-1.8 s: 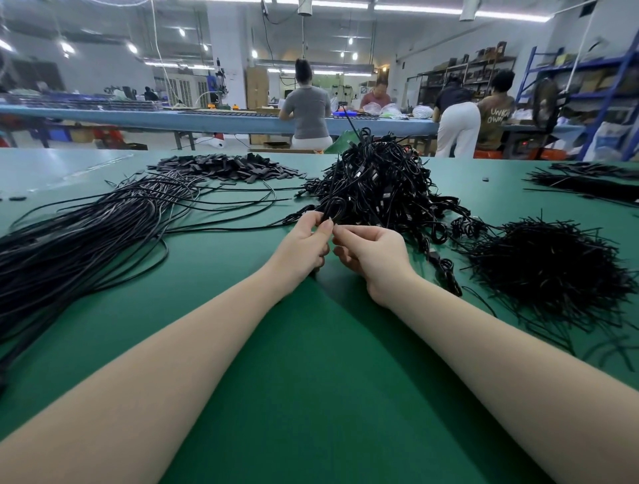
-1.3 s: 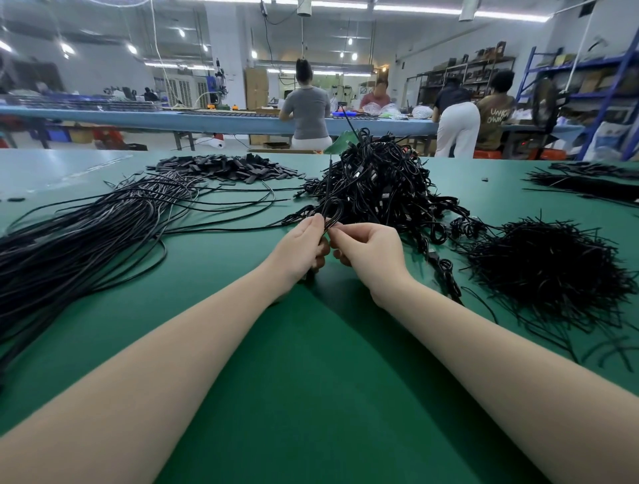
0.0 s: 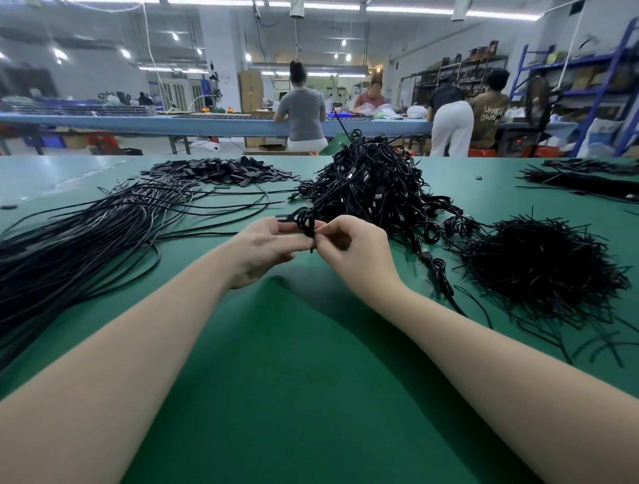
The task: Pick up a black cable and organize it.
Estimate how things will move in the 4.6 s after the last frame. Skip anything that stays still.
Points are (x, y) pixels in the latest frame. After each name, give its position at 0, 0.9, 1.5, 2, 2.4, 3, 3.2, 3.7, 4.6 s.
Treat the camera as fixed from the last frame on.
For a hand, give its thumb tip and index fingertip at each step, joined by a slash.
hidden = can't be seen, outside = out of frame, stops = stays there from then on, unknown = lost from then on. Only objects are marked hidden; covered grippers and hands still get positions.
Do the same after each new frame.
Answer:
black USB cable: (307, 223) (316, 222) (313, 230) (317, 243) (323, 225) (303, 232) (310, 232) (320, 237) (290, 240)
black twist tie: (313, 231) (323, 222) (327, 223) (320, 228) (327, 224) (316, 231) (323, 228) (325, 230) (303, 238)
left hand: (311, 245)/(326, 235) (318, 235)/(321, 223) (307, 229)/(335, 211) (312, 234)/(326, 214) (325, 229)/(327, 229) (310, 229)/(311, 231) (304, 232)/(327, 219) (322, 243)/(326, 228) (306, 240)/(301, 246)
right hand: (319, 237)/(317, 237) (331, 224)/(326, 217) (336, 231)/(334, 224) (331, 232)/(324, 227) (335, 227)/(330, 227) (329, 237)/(329, 238) (331, 234)/(326, 229) (335, 232)/(326, 229) (325, 248)/(320, 245)

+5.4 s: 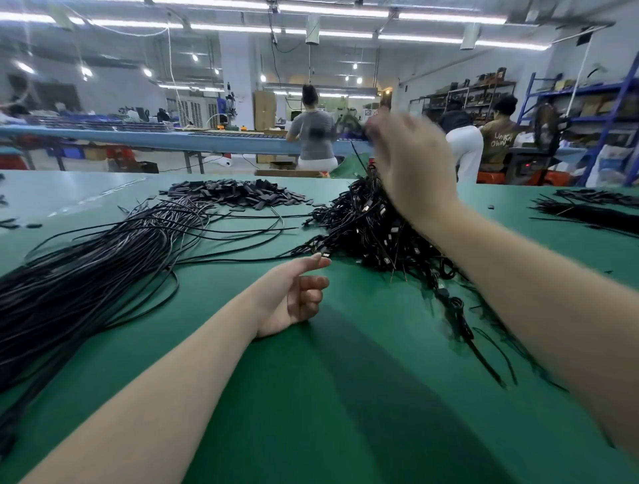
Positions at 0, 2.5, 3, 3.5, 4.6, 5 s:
black USB cable: hidden hidden (349, 247) (315, 278) (283, 261) (285, 273)
right hand: (376, 136)/(373, 134) (320, 297)/(318, 293) (347, 261)/(348, 233) (329, 269)/(332, 284) (310, 281)/(299, 290) (299, 291)/(289, 295)

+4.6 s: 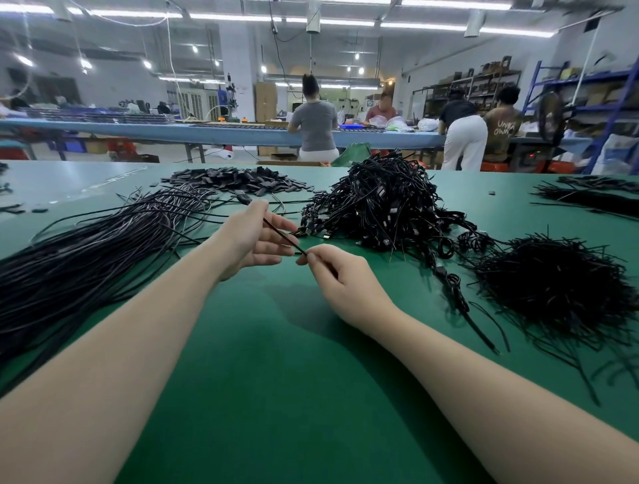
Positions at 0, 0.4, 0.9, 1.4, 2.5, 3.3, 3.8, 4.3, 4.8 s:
black USB cable: (285, 237) (286, 248) (294, 261) (282, 219) (292, 206) (327, 251) (325, 240) (333, 238) (338, 243)
left hand: (266, 202)/(294, 233) (281, 191)/(290, 235) (310, 250)/(300, 298) (286, 152)/(302, 189) (286, 163)/(312, 168) (333, 210)/(343, 230) (325, 214)/(338, 226) (330, 214)/(324, 255) (336, 255)/(320, 245)
right hand: (311, 256)/(300, 265) (301, 265)/(291, 270) (322, 231)/(341, 268) (309, 242)/(329, 271) (308, 237)/(297, 256) (334, 243)/(324, 250) (313, 242)/(317, 258) (334, 244)/(339, 262) (350, 242)/(356, 246)

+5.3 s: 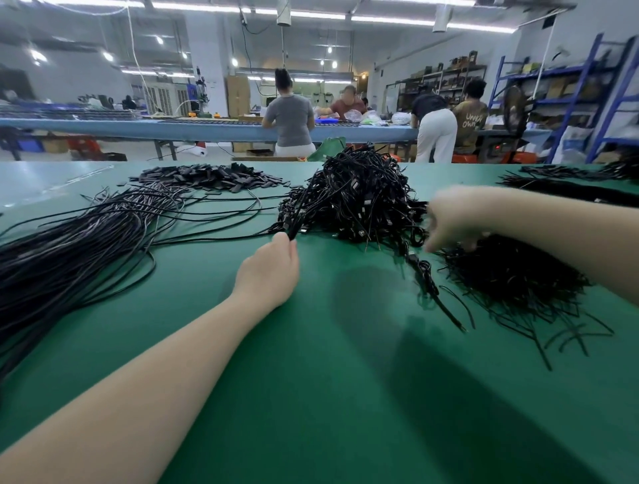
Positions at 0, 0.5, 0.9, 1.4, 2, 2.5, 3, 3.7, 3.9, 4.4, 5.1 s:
black USB cable: (293, 226) (295, 224) (290, 227) (295, 264) (293, 261) (339, 265) (299, 232) (306, 248) (313, 240) stops
black twist tie: (460, 302) (464, 294) (306, 215) (294, 237) (285, 239) (330, 250) (307, 240) (310, 248) (316, 231) (324, 236) (321, 228)
left hand: (291, 237)/(284, 257) (294, 234)/(285, 258) (292, 240)/(294, 254) (298, 254)/(297, 246) (289, 255)/(288, 244) (322, 257)/(308, 264) (304, 233)/(295, 253) (305, 249)/(292, 260) (306, 222)/(313, 248) (314, 245)/(315, 232) (306, 250)/(326, 231)
right hand: (423, 249)/(448, 236) (453, 281)/(464, 284) (313, 221)/(310, 218) (298, 244)/(294, 239) (294, 245)/(289, 244) (330, 246)/(337, 248) (308, 238)/(307, 241) (328, 251)/(325, 250) (322, 239)/(325, 239) (328, 240)/(320, 240) (329, 232)/(328, 230)

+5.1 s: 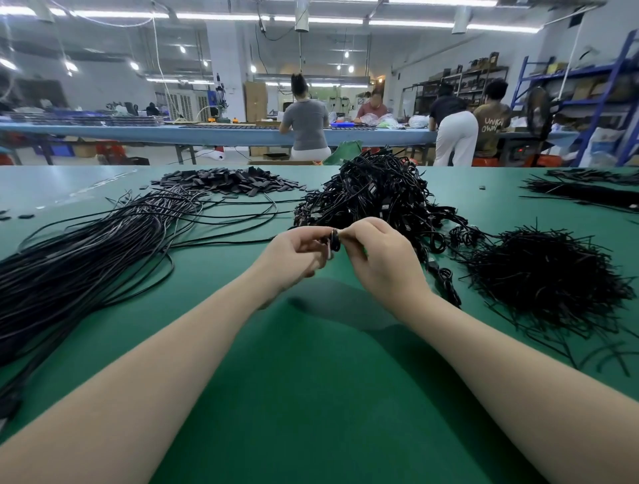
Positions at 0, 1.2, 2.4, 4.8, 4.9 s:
black USB cable: (332, 242) (335, 225) (310, 251) hidden hidden
black USB cable: hidden hidden hidden (234, 95) (311, 187)
black twist tie: (338, 233) (341, 228) (323, 244) hidden hidden
left hand: (322, 255)/(342, 235) (340, 240)/(342, 235) (322, 242)/(323, 247) (251, 93)/(247, 103) (314, 178)/(308, 182)
right hand: (346, 236)/(345, 234) (354, 229)/(349, 226) (341, 239)/(341, 245) (322, 255)/(343, 214) (330, 238)/(365, 189)

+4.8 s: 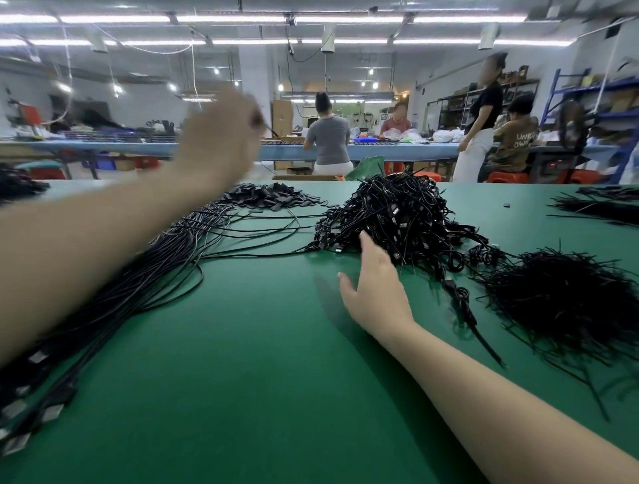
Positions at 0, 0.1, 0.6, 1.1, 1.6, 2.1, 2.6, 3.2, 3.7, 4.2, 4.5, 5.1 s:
black USB cable: (266, 126) (333, 207) (336, 266) (311, 254) (310, 279) (304, 223) (289, 201) (313, 226) (337, 265) (340, 259) (343, 260) (347, 277)
left hand: (281, 124)/(277, 133) (335, 200)/(330, 203) (309, 264)/(329, 274) (301, 208)/(319, 219) (332, 271)/(333, 305) (306, 170)/(306, 185) (290, 158)/(305, 159) (310, 192)/(331, 196) (340, 230)/(348, 245) (334, 232)/(347, 242) (344, 242)/(359, 254) (334, 269)/(336, 267)
right hand: (342, 271)/(362, 232) (350, 255)/(384, 210) (348, 260)/(348, 269) (327, 271)/(326, 284) (336, 260)/(358, 280) (330, 264)/(330, 285) (322, 277)/(313, 290) (320, 255)/(311, 272) (344, 258)/(333, 263) (326, 261)/(333, 268) (351, 271)/(353, 268) (354, 275)/(354, 276)

